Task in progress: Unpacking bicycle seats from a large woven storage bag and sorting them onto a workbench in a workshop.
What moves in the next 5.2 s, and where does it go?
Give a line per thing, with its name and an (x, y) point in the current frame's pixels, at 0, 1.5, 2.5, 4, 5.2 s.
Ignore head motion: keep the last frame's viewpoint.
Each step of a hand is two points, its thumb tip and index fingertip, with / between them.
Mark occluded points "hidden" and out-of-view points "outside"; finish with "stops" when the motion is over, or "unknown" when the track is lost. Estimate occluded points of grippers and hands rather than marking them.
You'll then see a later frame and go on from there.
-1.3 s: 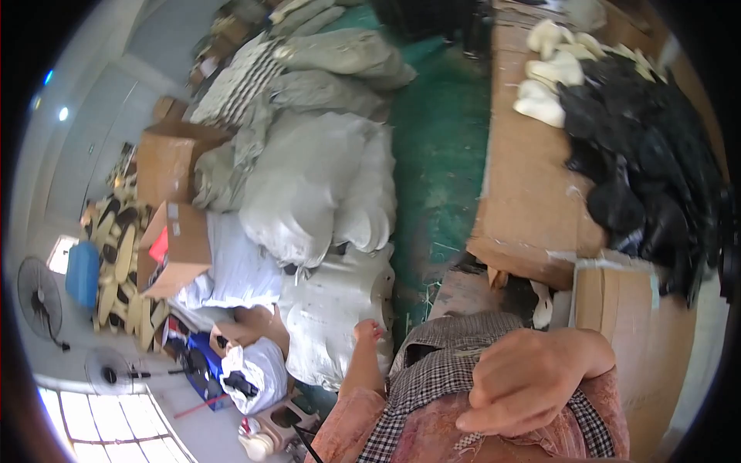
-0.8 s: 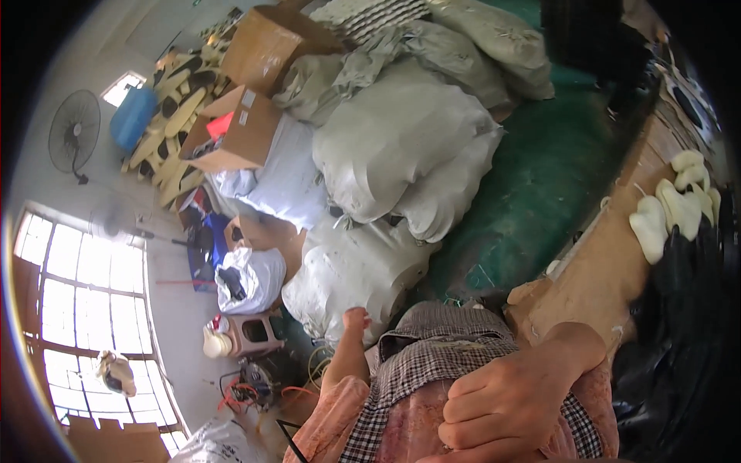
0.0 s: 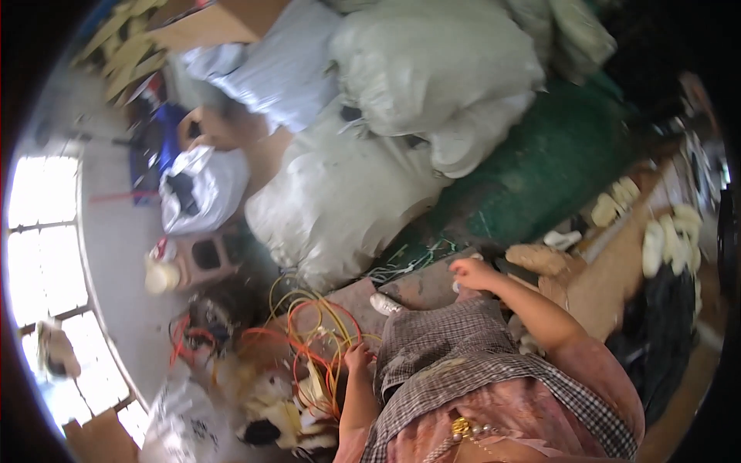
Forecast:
large gray-green woven sack: (338, 203) (336, 202) (381, 235) (423, 247) (540, 222)
left hand: (365, 345)/(364, 342) (319, 313)/(322, 308) (337, 309)/(351, 303) (322, 268)/(316, 267) (488, 313)/(488, 281)
right hand: (456, 279)/(452, 270) (310, 272)/(307, 269) (451, 336)/(451, 334) (502, 318)/(519, 297) (637, 224)/(639, 226)

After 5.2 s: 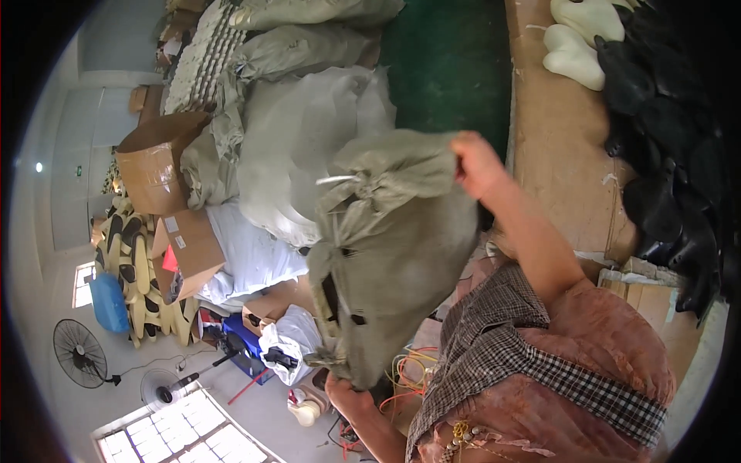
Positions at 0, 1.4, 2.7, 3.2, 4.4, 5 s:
large gray-green woven sack: (391, 249) (454, 286) (476, 322) (462, 321) (443, 279) (443, 283)
yellow utility knife: hidden hidden outside (547, 457) (598, 399) (486, 342)
white plastic tie string: (336, 181) (336, 181) (336, 181) (336, 181) (441, 301) (436, 315)
left hand: (345, 368)/(341, 349) (438, 328)/(438, 327) (431, 339)/(427, 330) (433, 343)/(433, 334) (406, 264)/(404, 255) (415, 274)/(413, 269)
right hand: (448, 147)/(448, 150) (504, 324)/(508, 323) outside outside (589, 402)/(593, 401) (481, 365)/(490, 344)

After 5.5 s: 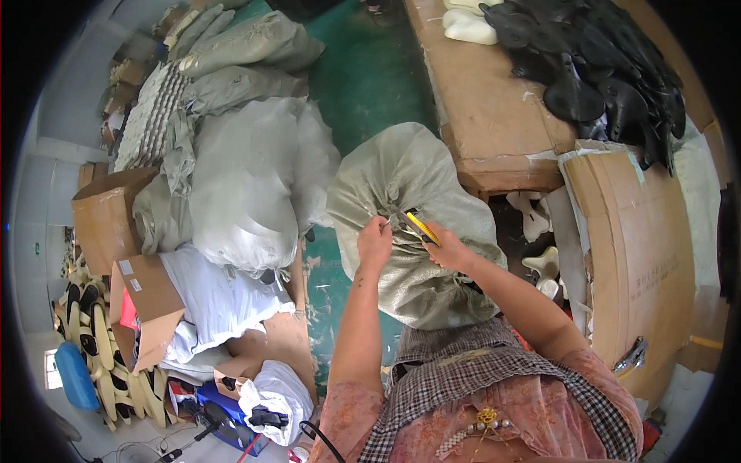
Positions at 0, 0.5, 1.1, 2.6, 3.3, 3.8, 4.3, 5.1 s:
large gray-green woven sack: (408, 220) (409, 225) (404, 226) (398, 217) (409, 225) (397, 226) (407, 241) (389, 226)
yellow utility knife: (421, 227) (423, 241) (440, 234) (508, 317) (532, 324) (526, 330) (435, 384) (623, 360)
white plastic tie string: (391, 222) (393, 234) (387, 229) (445, 261) (460, 303) (368, 379) (376, 409) (372, 299)
left hand: (387, 227)/(383, 224) (385, 234)/(382, 233) (381, 239)/(379, 239) (457, 334)/(455, 338) (473, 340)/(471, 347) (339, 400)/(345, 402) (363, 426)/(367, 427) (384, 348)/(373, 347)
right hand: (426, 241)/(426, 230) (429, 254)/(436, 244) (446, 253)/(452, 239) (514, 329)/(517, 314) (528, 338)/(534, 324) (524, 342)/(529, 336) (441, 392)/(444, 382) (619, 363)/(610, 366)

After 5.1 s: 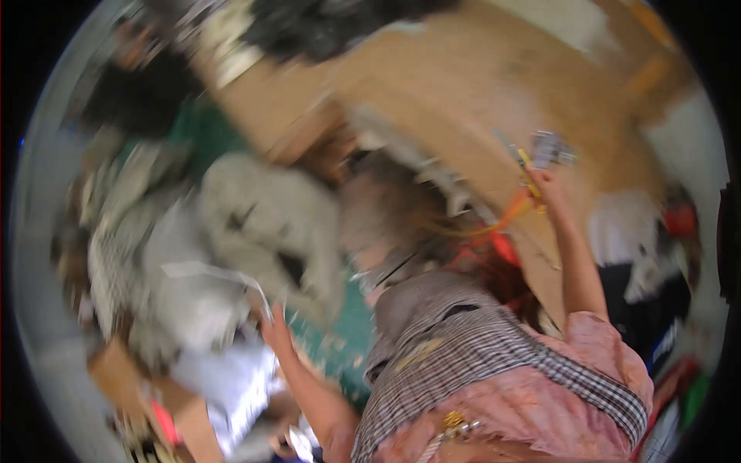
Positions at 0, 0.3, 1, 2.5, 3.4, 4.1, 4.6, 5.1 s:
large gray-green woven sack: (272, 237) (272, 237) (272, 237) (272, 237) (292, 222) (283, 227) (288, 223) (280, 233)
yellow utility knife: (526, 168) (600, 205) hidden hidden hidden hidden hidden hidden
white plastic tie string: (232, 278) (319, 311) outside hidden hidden hidden hidden hidden
small stack of black bicycle seats: hidden hidden hidden hidden hidden (283, 209) (303, 218) (298, 175)
left hand: (270, 310)/(273, 317) (333, 324)/(336, 330) outside outside (292, 403)/(291, 400) (244, 314)/(242, 322) (297, 271)/(311, 281) (283, 287)/(286, 289)
right hand: (520, 173)/(520, 185) (598, 206)/(591, 213) (339, 231)/(328, 228) (374, 386)/(373, 385) (332, 193)/(329, 189) (307, 208)/(304, 203) (282, 227)/(270, 213) (289, 173)/(289, 150)

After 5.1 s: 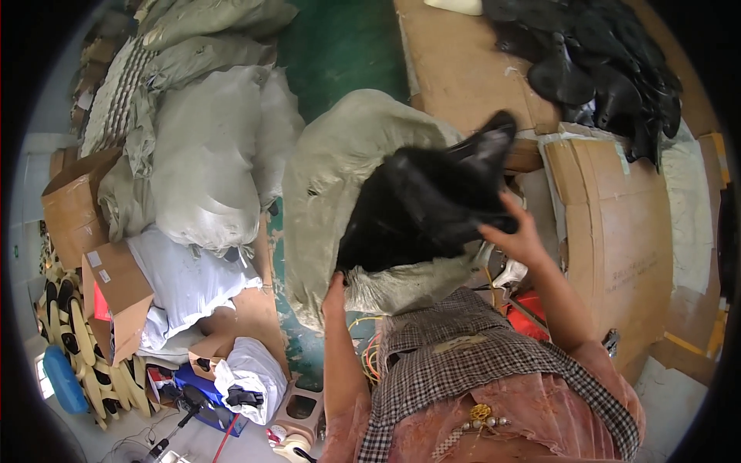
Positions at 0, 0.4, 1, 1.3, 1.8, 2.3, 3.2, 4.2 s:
large gray-green woven sack: (370, 208) (386, 204) (387, 196) (394, 189) stops
small stack of black bicycle seats: (452, 188) (694, 267) (661, 265) stops
stack of black bicycle seats: hidden hidden (398, 239) (392, 245) (389, 251) (629, 274) (659, 316) (659, 316)
stack of black bicycle seats: hidden hidden hidden hidden hidden hidden (400, 203) (428, 232)
left hand: (340, 271)/(339, 270) (326, 266)/(328, 271) (374, 252)/(358, 234) (370, 249)/(355, 239) (371, 262)/(357, 237) (636, 344)/(664, 312) (349, 235)/(342, 226) (465, 253)/(466, 240)
right hand: (489, 231)/(502, 199) (683, 292)/(698, 292) (417, 276)/(427, 268) (394, 264)/(404, 260) (400, 277)/(397, 269) (627, 347)/(639, 332) (427, 188)/(438, 171) (480, 294)/(498, 247)

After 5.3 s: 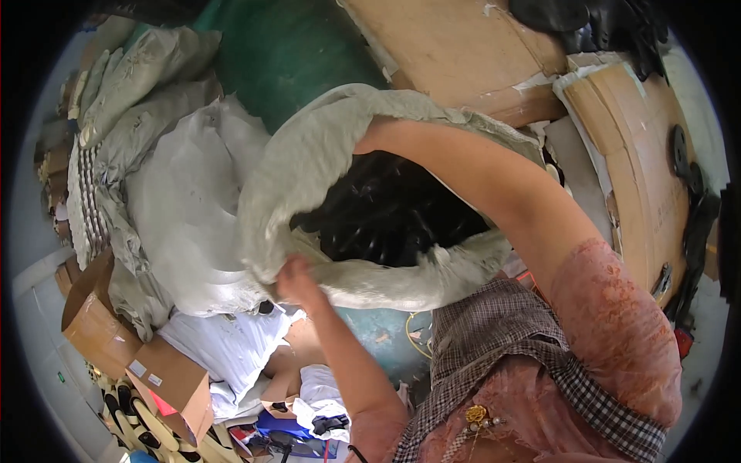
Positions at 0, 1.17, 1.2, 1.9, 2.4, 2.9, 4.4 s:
large gray-green woven sack: (370, 203) (393, 198) (393, 198) (393, 198) (393, 198) (409, 185) (392, 211)
stack of black bicycle seats: (376, 208) (415, 229) (419, 226) (631, 166) (696, 182) (696, 182) hidden
black bicycle seat: hidden hidden hidden hidden (646, 95) (604, 65) (689, 245)
left hand: (297, 258)/(295, 256) (355, 252)/(368, 227) (359, 252)/(372, 226) (689, 271)/(692, 251) (546, 214)/(539, 204) (430, 235)/(425, 229) (380, 291)/(354, 285)
right hand: (355, 152)/(348, 136) (402, 240)/(380, 224) (405, 242)/(381, 223) (689, 289)/(717, 274) (652, 249)/(664, 235) (584, 62)/(576, 63) (692, 250)/(697, 244)

